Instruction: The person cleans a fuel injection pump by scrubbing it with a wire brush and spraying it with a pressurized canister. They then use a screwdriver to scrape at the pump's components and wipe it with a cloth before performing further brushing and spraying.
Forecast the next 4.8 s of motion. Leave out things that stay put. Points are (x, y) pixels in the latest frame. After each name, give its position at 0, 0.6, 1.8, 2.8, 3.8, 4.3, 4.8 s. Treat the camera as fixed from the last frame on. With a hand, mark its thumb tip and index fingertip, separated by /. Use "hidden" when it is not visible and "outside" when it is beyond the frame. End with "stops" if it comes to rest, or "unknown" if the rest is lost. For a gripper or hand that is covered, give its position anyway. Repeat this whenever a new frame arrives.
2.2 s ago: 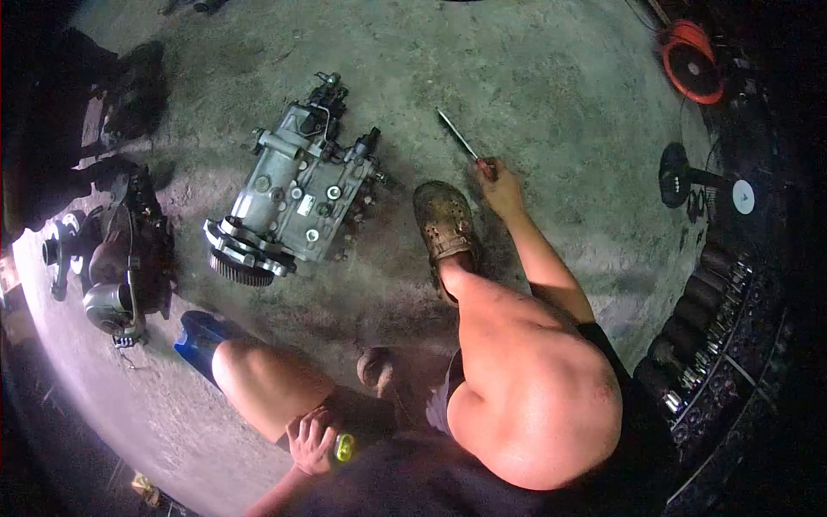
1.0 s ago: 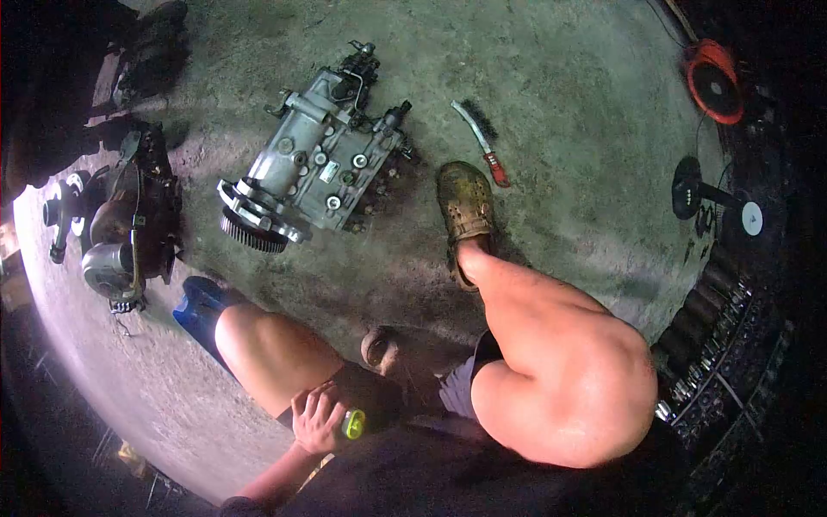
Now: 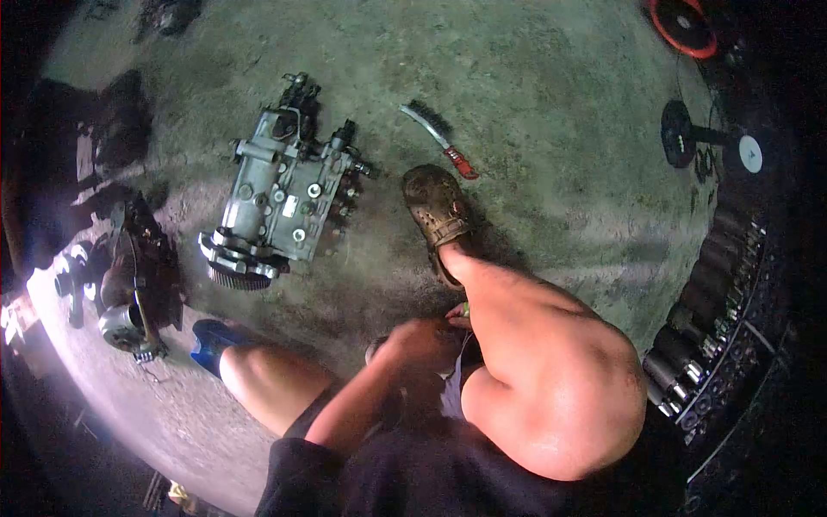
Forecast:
red-handled wire brush: (439, 138) (436, 128) (343, 244) (326, 282) (324, 257) (316, 268) (319, 268)
small yellow-green canister: (463, 311) hidden (531, 224) (502, 202) (504, 195) (508, 202) (512, 210)
left hand: (455, 338)/(446, 330) (485, 165)/(471, 150) (337, 272)/(333, 273) (321, 314)/(318, 318) (321, 287)/(319, 289) (315, 291)/(315, 296) (316, 300)/(316, 306)
right hand: (474, 372)/(455, 268) (469, 287)/(464, 251) (513, 225)/(525, 222) (483, 204)/(496, 203) (485, 201)/(496, 198) (487, 206)/(500, 203) (493, 210)/(505, 205)

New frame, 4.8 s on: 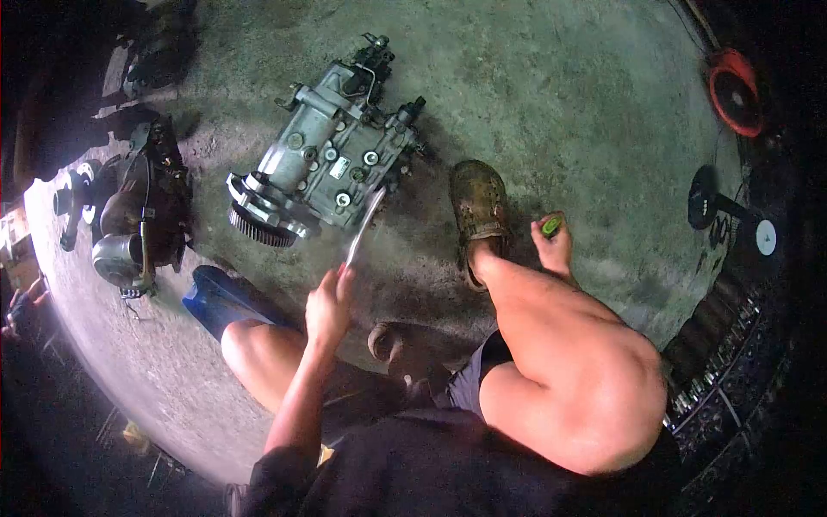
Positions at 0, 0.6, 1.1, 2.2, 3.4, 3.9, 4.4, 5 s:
red-handled wire brush: (357, 239) (359, 214) (384, 175) (360, 211) (347, 201) (337, 183) (418, 273) (377, 190)
small yellow-green canister: (550, 227) (547, 226) (537, 221) (537, 214) (545, 211) (538, 213) (531, 211) (543, 209)
left hand: (349, 271)/(343, 277) (353, 240)/(350, 251) (377, 205)/(368, 218) (351, 241)/(345, 254) (355, 234)/(385, 252) (348, 210)/(378, 233) (414, 307)/(420, 314) (374, 221)/(362, 228)
right hand: (533, 223)/(545, 221) (528, 226)/(539, 224) (518, 220)/(530, 218) (517, 210)/(532, 208) (535, 209)/(540, 203) (520, 217)/(530, 205) (511, 211)/(522, 208) (523, 208)/(534, 208)

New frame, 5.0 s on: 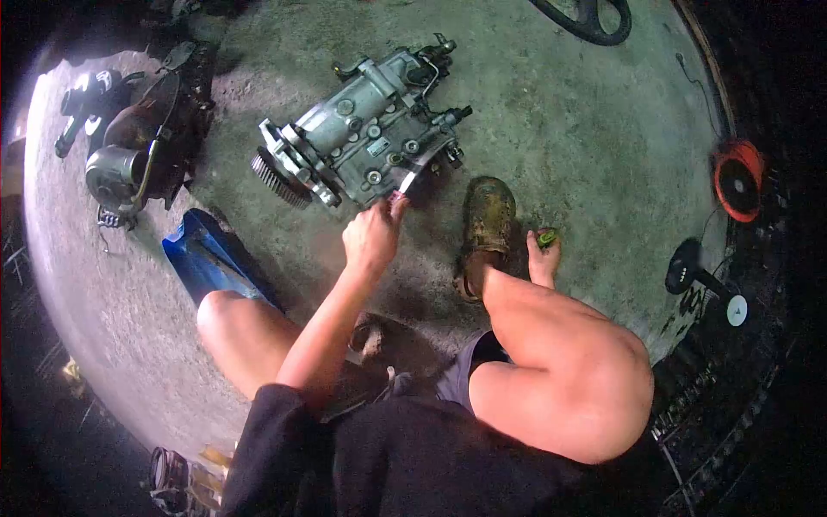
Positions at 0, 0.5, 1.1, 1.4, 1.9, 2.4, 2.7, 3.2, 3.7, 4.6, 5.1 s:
red-handled wire brush: (411, 177) (407, 152) (419, 191) (367, 225) (388, 142) (349, 168) (352, 160) (302, 191) (135, 171) (249, 247) (251, 261)
small yellow-green canister: (547, 238) (563, 243) (522, 106) (508, 96) (530, 101) (542, 99) (546, 107) (550, 114) outside outside outside
left hand: (402, 206)/(384, 210) (423, 180)/(424, 190) (435, 215)/(431, 221) (361, 260)/(354, 263) (369, 163)/(357, 158) (328, 196)/(322, 193) (331, 183)/(320, 183) (281, 232)/(267, 240) (144, 218)/(137, 215) (244, 262)/(244, 264) (243, 259)/(241, 262)
right hand: (530, 232)/(539, 235) (547, 241)/(557, 237) (506, 104)/(511, 102) (486, 96)/(493, 90) (509, 101)/(518, 95) (518, 98)/(527, 93) (526, 105)/(534, 100) (531, 115)/(541, 113) outside (409, 5)/outside (406, 5)/outside

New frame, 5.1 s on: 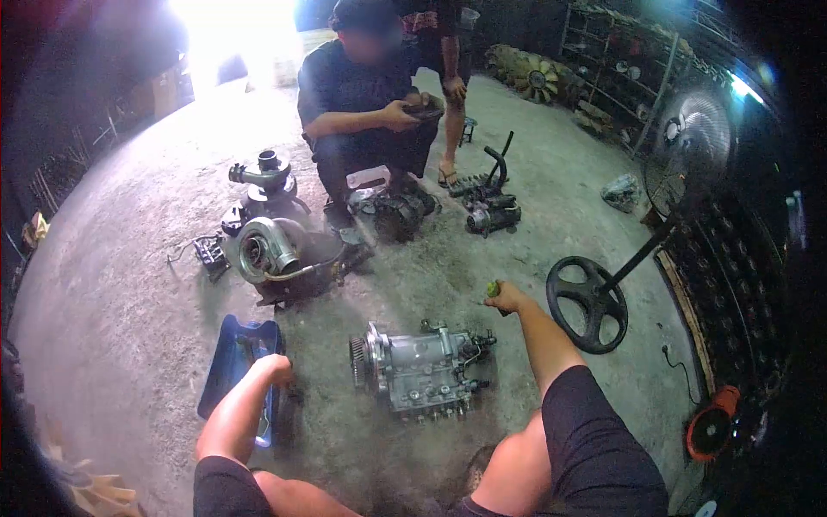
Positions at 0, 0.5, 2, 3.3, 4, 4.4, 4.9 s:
red-handled wire brush: (287, 388) (292, 381) (296, 351) (306, 374) (320, 376) (320, 381) (311, 380)
left hand: (285, 381)/(279, 383) (296, 374)/(286, 375) (296, 343)/(296, 332) (310, 364)/(314, 348) (324, 370)/(329, 359) stops

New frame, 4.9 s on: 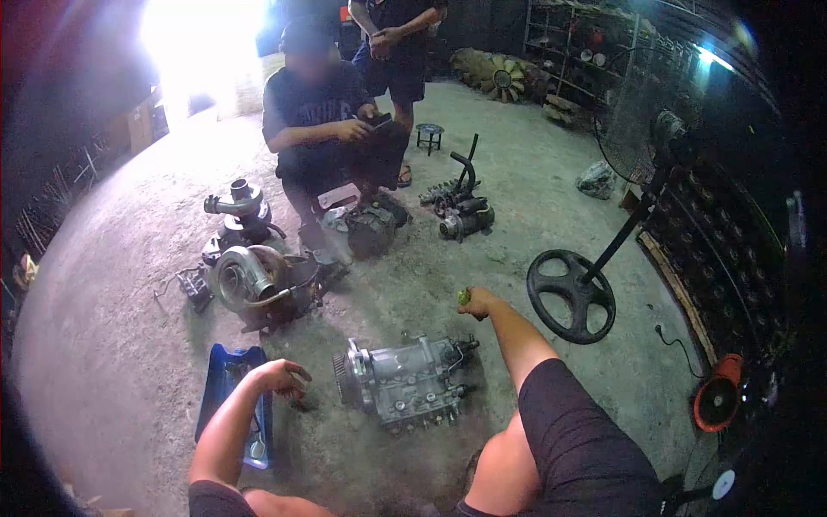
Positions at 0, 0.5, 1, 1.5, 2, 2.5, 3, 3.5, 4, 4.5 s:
red-handled wire brush: (296, 399) (306, 384) (305, 386) (305, 369) (304, 368) (299, 353) (279, 380) (319, 349) (327, 346) hidden
left hand: (302, 390)/(308, 382) (305, 371)/(308, 370) (296, 379)/(296, 379) (306, 359)/(307, 354) (315, 353)/(313, 350) (308, 361)/(299, 351) (302, 358)/(290, 348) (316, 350)/(307, 340) (330, 353)/(325, 345) (290, 360)/(276, 349)

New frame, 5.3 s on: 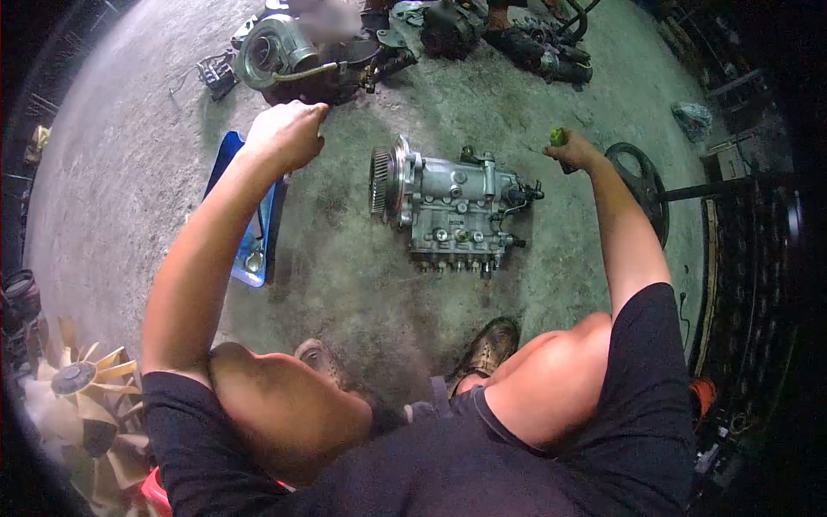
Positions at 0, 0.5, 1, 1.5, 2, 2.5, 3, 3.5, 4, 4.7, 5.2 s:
red-handled wire brush: hidden (334, 156) (377, 168) (367, 171) (357, 174) (349, 177) (356, 160) (338, 176) (325, 188) (315, 207) (310, 209)
small yellow-green canister: (558, 138) (569, 136) (554, 131) (552, 132) (544, 132) (541, 136) (547, 138) (553, 140) (547, 138) (550, 135) (541, 135)
left hand: (321, 136)/(327, 115) (333, 157)/(329, 134) (376, 167)/(375, 146) (371, 162)/(368, 141) (315, 152)/(300, 137) (352, 168)/(344, 150) (378, 155)/(380, 145) (320, 159)/(318, 152) (330, 176)/(328, 161) (317, 211)/(324, 198) (301, 211)/(293, 206)
right hand: (545, 152)/(557, 142) (555, 152)/(568, 142) (542, 149)/(553, 134) (540, 147)/(554, 131) (534, 149)/(547, 135) (533, 151)/(545, 135) (537, 156)/(550, 136) (542, 159)/(554, 144) (538, 152)/(550, 138) (539, 148)/(552, 131) (529, 152)/(537, 140)

